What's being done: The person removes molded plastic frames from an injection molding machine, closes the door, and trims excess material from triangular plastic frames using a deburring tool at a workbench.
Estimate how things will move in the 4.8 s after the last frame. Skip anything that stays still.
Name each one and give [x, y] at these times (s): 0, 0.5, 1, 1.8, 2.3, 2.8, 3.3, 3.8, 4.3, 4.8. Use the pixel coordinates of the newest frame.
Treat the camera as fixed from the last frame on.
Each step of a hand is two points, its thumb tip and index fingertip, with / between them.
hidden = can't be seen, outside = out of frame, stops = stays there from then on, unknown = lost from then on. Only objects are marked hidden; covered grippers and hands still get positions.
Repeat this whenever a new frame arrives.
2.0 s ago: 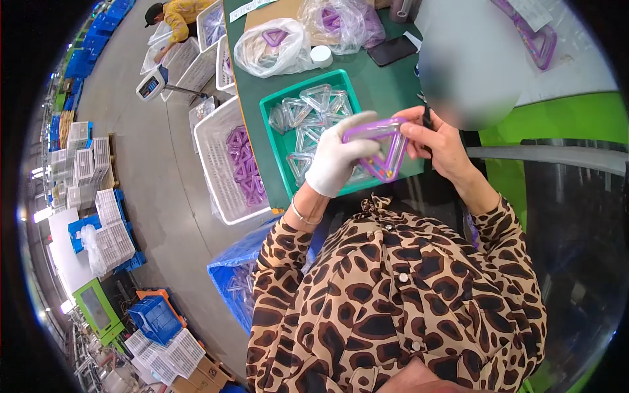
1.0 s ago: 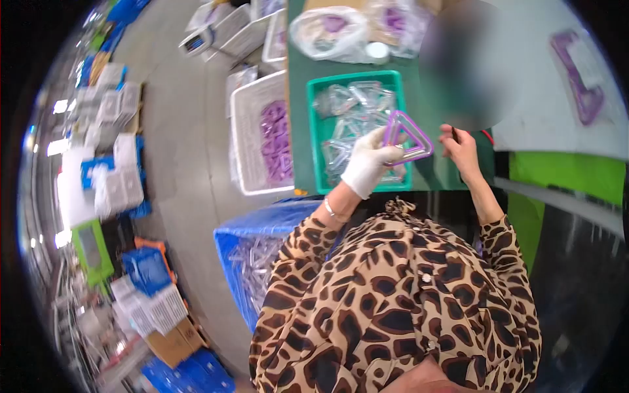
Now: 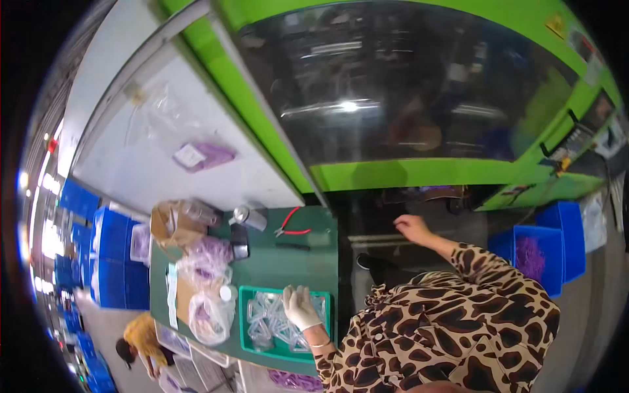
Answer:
left hand: [293, 295]/[286, 287] [314, 291]/[307, 284] [326, 284]/[306, 281] [329, 310]/[302, 309] [253, 325]/[226, 313] unknown
right hand: [398, 225]/[395, 221] [563, 134]/[563, 135] stops

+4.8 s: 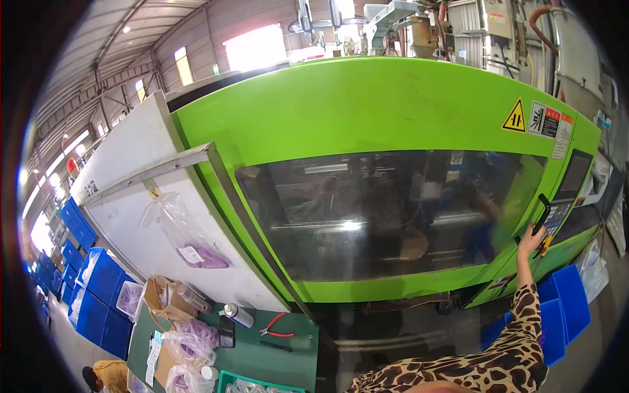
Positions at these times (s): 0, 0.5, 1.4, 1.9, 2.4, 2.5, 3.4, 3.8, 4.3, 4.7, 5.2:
green sliding machine door with window: [393, 206] [383, 210] [367, 203] [331, 195] [305, 182] [287, 178] [267, 207] [298, 211] [301, 221] stops
left hand: outside/[255, 388] outside [297, 386]/[270, 383] [296, 384]/[270, 380] [298, 381]/[273, 376] [298, 381]/[273, 377] outside outside outside outside outside
right hand: [533, 223]/[539, 221] [532, 223]/[537, 222] [503, 231]/[507, 233] [446, 252]/[445, 242] [363, 280]/[374, 248] [352, 279]/[358, 250] [332, 276]/[335, 259] [378, 288]/[375, 285] [415, 170]/[413, 176] [395, 140]/[389, 144] [390, 137]/[385, 143]

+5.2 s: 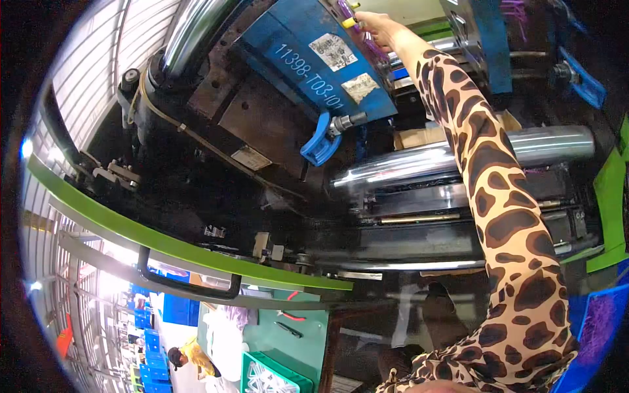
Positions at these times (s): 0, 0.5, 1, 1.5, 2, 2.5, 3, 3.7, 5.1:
purple triangular plastic frame: [347, 12] [342, 12] [347, 12] [365, 12] [392, 17] [400, 302] [326, 346] [286, 355] [297, 355]
purple triangular plastic frame: [372, 46] [373, 46] [375, 43] [379, 44] [399, 51] [405, 295] [335, 344] [296, 352] [314, 355]
left hand: [285, 391]/[273, 385] [288, 392]/[278, 387] [286, 392]/[276, 385] [288, 392]/[277, 386] [281, 389]/[268, 388] [389, 350]/[354, 322] [336, 355]/[332, 343] [298, 350]/[299, 346] [312, 354]/[304, 352]
right hand: [352, 16]/[357, 28] [352, 12]/[350, 19] [349, 9]/[347, 19] [359, 12]/[363, 23] [391, 14]/[384, 28] [406, 279]/[393, 284] [341, 348]/[339, 347] [304, 359]/[304, 353] [404, 368]/[399, 366]

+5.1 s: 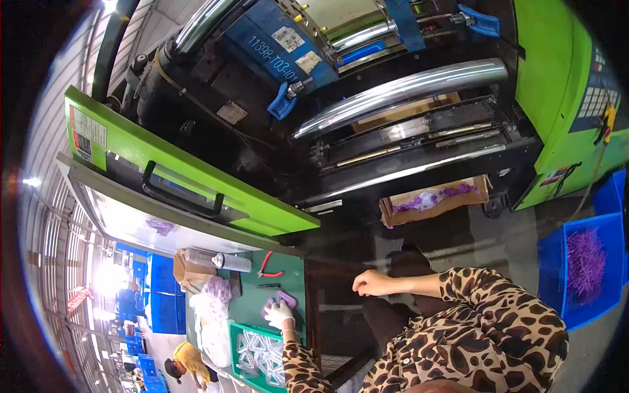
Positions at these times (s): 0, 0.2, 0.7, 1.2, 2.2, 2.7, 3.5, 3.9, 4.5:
clear triangular plastic insert: hidden hidden hidden hidden [250, 373] [328, 282] [343, 44] [300, 12] [298, 14]
clear triangular plastic insert: hidden hidden hidden hidden hidden [332, 297] [369, 266] [360, 261] [361, 264]
left hand: [282, 302]/[276, 303] [271, 300]/[262, 300] [269, 354]/[267, 353] [264, 353]/[262, 354] [232, 361]/[229, 358] [317, 288]/[311, 277] [352, 271]/[357, 260] [346, 264]/[350, 257] [348, 264]/[350, 260]
right hand: [360, 291]/[356, 291] [353, 295]/[349, 295] [349, 307]/[344, 307] [356, 292]/[353, 293] [351, 297]/[347, 297] [330, 288]/[322, 274] [344, 40]/[346, 40] [300, 16]/[301, 9] [296, 17]/[294, 16]

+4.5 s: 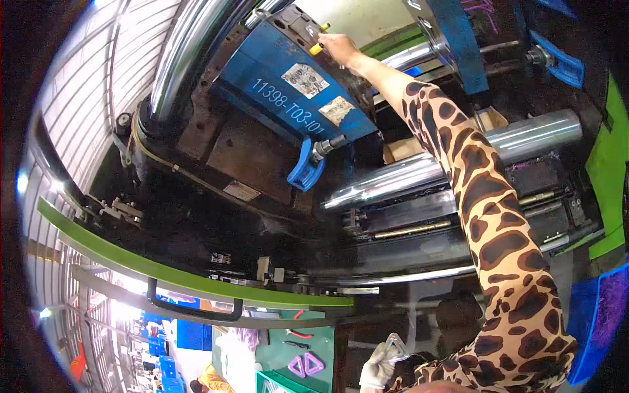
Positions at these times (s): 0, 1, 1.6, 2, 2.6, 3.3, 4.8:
clear triangular plastic insert: [395, 349] [391, 354] [397, 308] [402, 172] [345, 64] [343, 63] hidden
left hand: [381, 350]/[384, 343] [373, 361]/[373, 348] [392, 309]/[391, 295] [380, 328]/[380, 305] [345, 350]/[346, 336] [347, 348]/[348, 335] [363, 364]/[364, 353]
right hand: [315, 42]/[313, 39] [343, 48]/[340, 45] [412, 324]/[392, 309] [395, 172]/[387, 153] [338, 68]/[344, 57] [342, 58]/[339, 51] [490, 105]/[493, 109]

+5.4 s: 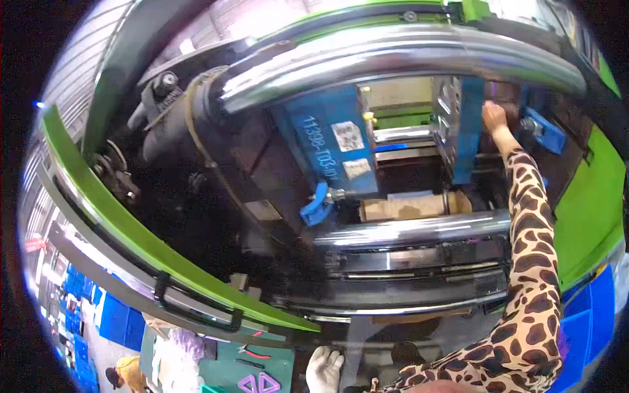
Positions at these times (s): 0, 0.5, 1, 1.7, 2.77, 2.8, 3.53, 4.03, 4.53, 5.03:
green sliding machine door with window: [162, 270] [162, 270] [162, 270] [162, 270] [259, 232] [253, 226] [325, 268] [297, 249] stops
purple triangular plastic frame: [248, 384] [248, 384] [248, 384] [248, 384] [248, 384] [248, 384] [269, 374] [264, 381] [257, 389] outside
purple branched plastic sprue: [496, 95] [496, 104] [495, 134] [567, 297] hidden hidden hidden hidden hidden hidden
left hand: [324, 359]/[323, 355] [317, 359]/[316, 354] [312, 360]/[318, 354] [361, 330]/[369, 320] outside outside [271, 373]/[256, 375] unknown
right hand: [484, 109]/[486, 112] [490, 116]/[489, 115] [502, 146]/[501, 143] [549, 303]/[550, 299] [256, 319]/[251, 313] [254, 320]/[250, 313] [479, 273]/[501, 271] unknown

